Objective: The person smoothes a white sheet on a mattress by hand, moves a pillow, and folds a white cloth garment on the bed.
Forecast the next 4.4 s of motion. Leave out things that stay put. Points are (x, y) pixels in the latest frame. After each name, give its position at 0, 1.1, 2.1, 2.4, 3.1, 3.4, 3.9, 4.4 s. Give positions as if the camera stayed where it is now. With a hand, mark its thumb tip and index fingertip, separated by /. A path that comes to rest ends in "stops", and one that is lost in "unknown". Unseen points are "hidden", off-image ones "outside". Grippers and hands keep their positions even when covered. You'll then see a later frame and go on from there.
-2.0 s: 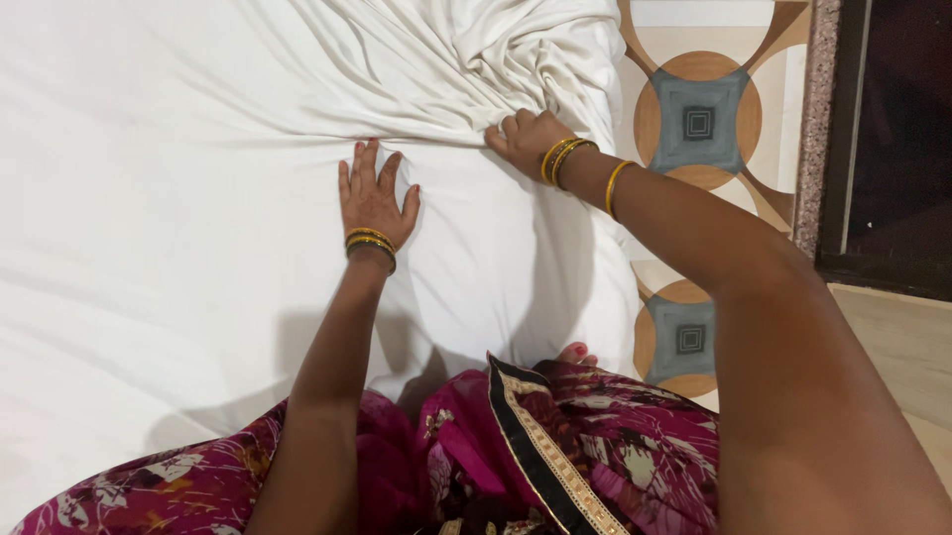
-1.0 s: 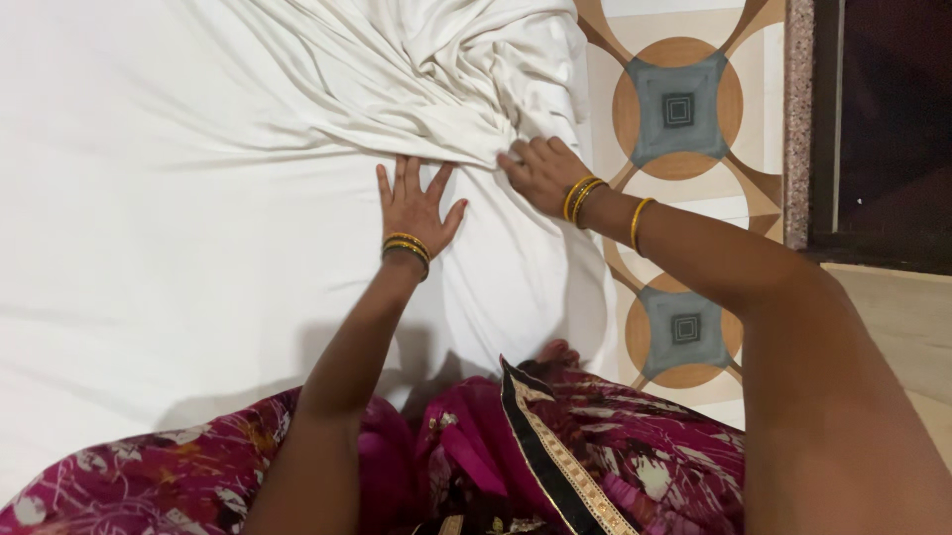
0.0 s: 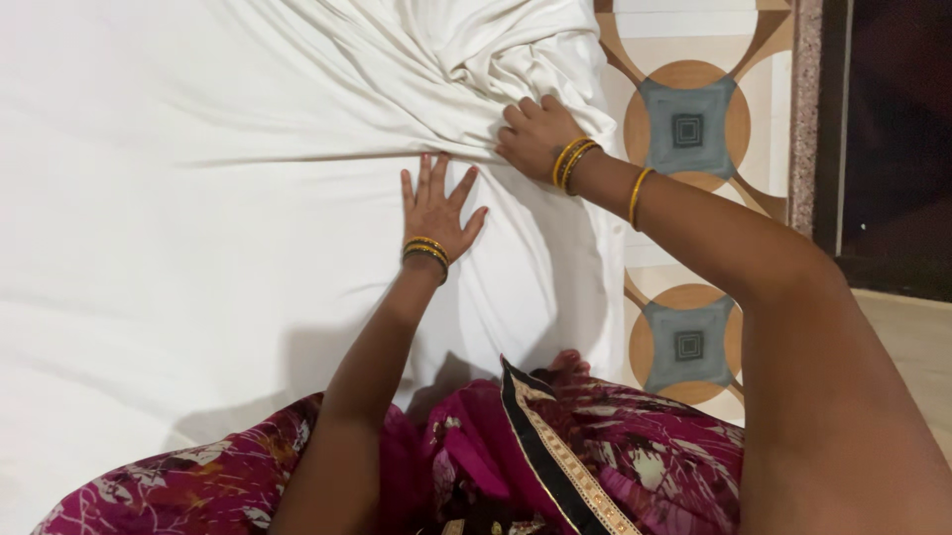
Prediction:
white bed sheet: (305, 201) (269, 211) (306, 153) (320, 113) outside stops
left hand: (486, 211)/(473, 167) (507, 219)/(496, 172) (503, 208)/(500, 165) (484, 184)/(490, 150) (477, 183)/(485, 150) stops
right hand: (502, 152)/(514, 142) (518, 109)/(469, 77) (519, 156)/(501, 117) (519, 159)/(501, 123) (522, 170)/(500, 136) (522, 171)/(499, 140) stops

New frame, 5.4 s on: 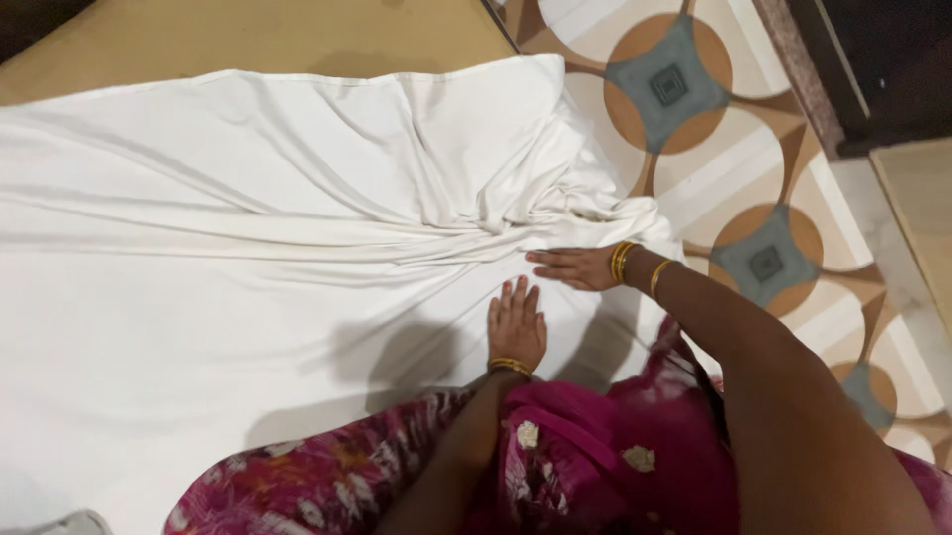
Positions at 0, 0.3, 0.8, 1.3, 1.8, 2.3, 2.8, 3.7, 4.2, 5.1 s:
white bed sheet: (312, 267) (312, 267) (312, 267) (303, 294) (328, 301) (324, 304) (312, 323) (298, 322) (320, 314) (371, 271)
left hand: (541, 317)/(533, 285) (537, 315)/(530, 283) (539, 312)/(532, 281) (539, 315)/(531, 284) (491, 280)/(497, 263) (491, 278)/(492, 253) (491, 278)/(492, 253) (492, 280)/(491, 248) (488, 273)/(487, 241) (514, 239)/(502, 204)
right hand: (566, 281)/(531, 269) (565, 278)/(531, 268) (566, 277)/(530, 268) (547, 244)/(524, 228) (562, 210)/(505, 206) (560, 164)/(504, 171) (474, 211)/(454, 195) (451, 182)/(413, 191) (507, 169)/(472, 163) (599, 51)/(597, 43)

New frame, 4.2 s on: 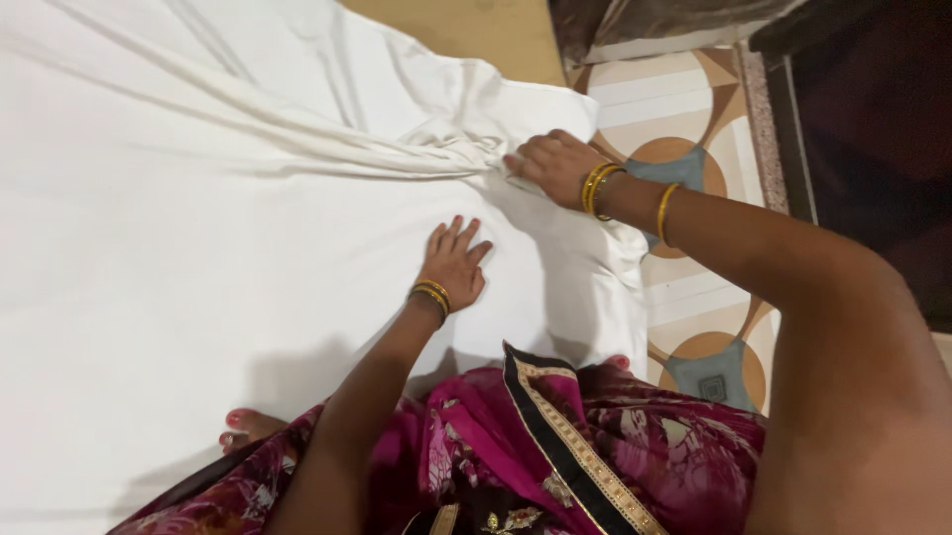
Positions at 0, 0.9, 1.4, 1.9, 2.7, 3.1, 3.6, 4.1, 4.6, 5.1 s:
white bed sheet: (305, 230) (371, 211) (369, 210) (343, 209) (334, 177) (365, 175) (412, 153) (412, 153) (328, 77) (296, 74)
left hand: (476, 273)/(486, 244) (511, 250)/(512, 215) (512, 251)/(513, 216) (515, 250)/(511, 206) (516, 250)/(511, 210) (513, 251)/(509, 210) (486, 252)/(507, 210) (434, 212)/(434, 193) (399, 136)/(399, 124) (398, 141)/(395, 131)
right hand: (533, 175)/(504, 158) (640, 122)/(639, 117) (581, 143)/(573, 121) (530, 165)/(508, 154) (541, 96)/(519, 77) (535, 105)/(516, 81) (557, 172)/(534, 144) (536, 185)/(536, 146) (499, 153)/(523, 111) (487, 166)/(517, 115)

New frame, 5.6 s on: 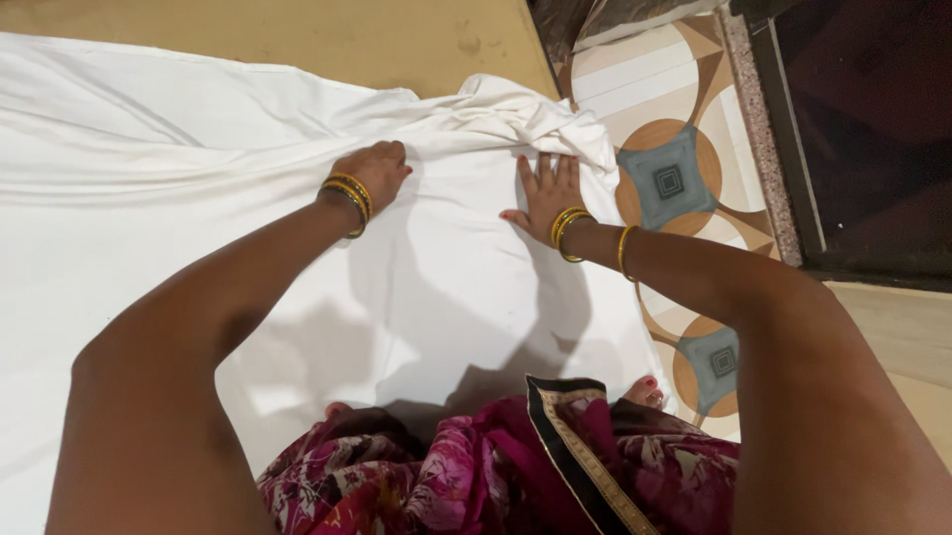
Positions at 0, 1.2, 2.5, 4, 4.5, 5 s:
white bed sheet: (312, 245) (290, 233) (247, 207) (207, 207) (236, 211) (236, 211)
left hand: (408, 173)/(397, 166) (380, 132)/(368, 129) (384, 94)/(380, 77) (407, 126)/(405, 86) (407, 120)/(401, 85) (407, 123)/(399, 78)
right hand: (502, 213)/(525, 155) (448, 195)/(489, 128) (414, 192)/(492, 126) (424, 201)/(493, 139) (448, 202)/(484, 178) (456, 202)/(485, 142)

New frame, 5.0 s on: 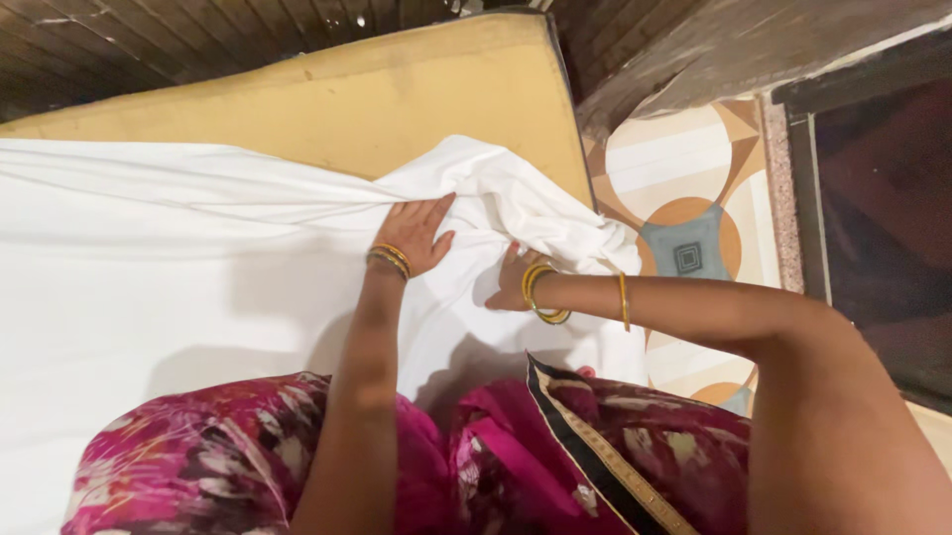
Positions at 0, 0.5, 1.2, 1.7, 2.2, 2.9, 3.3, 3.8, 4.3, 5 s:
white bed sheet: (297, 290) (315, 291) (314, 287) (312, 265) (309, 273) (295, 278) (288, 288) (302, 278) (307, 275) (299, 279)
left hand: (451, 235)/(449, 192) (452, 234)/(450, 192) (451, 234)/(451, 191) (452, 232)/(457, 187) (451, 231)/(455, 190) (450, 227)/(452, 189) (443, 228)/(427, 195) (448, 222)/(430, 184) stops
right hand: (486, 306)/(519, 245) (542, 186)/(541, 181) (526, 201)/(506, 170) (566, 81)/(536, 51) (553, 80)/(544, 61) (465, 204)/(467, 186) (483, 163)/(486, 147) (499, 150)/(507, 136) (519, 148)/(517, 140) (523, 123)/(518, 113)

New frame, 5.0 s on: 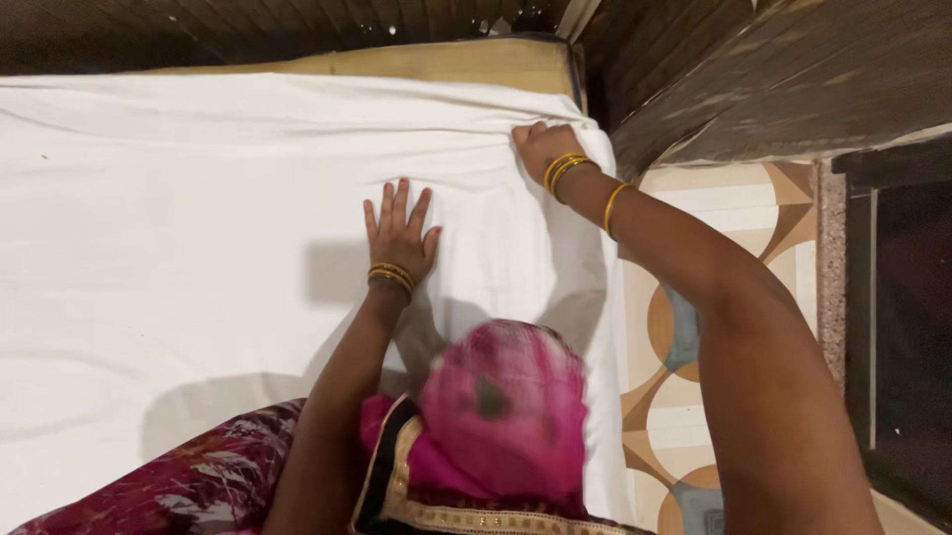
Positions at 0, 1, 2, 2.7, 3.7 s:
white bed sheet: (297, 260) (329, 248) (287, 211) (294, 189) (297, 216)
left hand: (437, 228)/(426, 188) (388, 226)/(386, 224) (332, 103)/(329, 84) (335, 83)/(342, 33) (353, 164)/(363, 114)
right hand: (535, 147)/(532, 137) (540, 178)/(537, 142) (470, 114)/(488, 96) (440, 52)/(463, 16) (423, 126)/(461, 93)

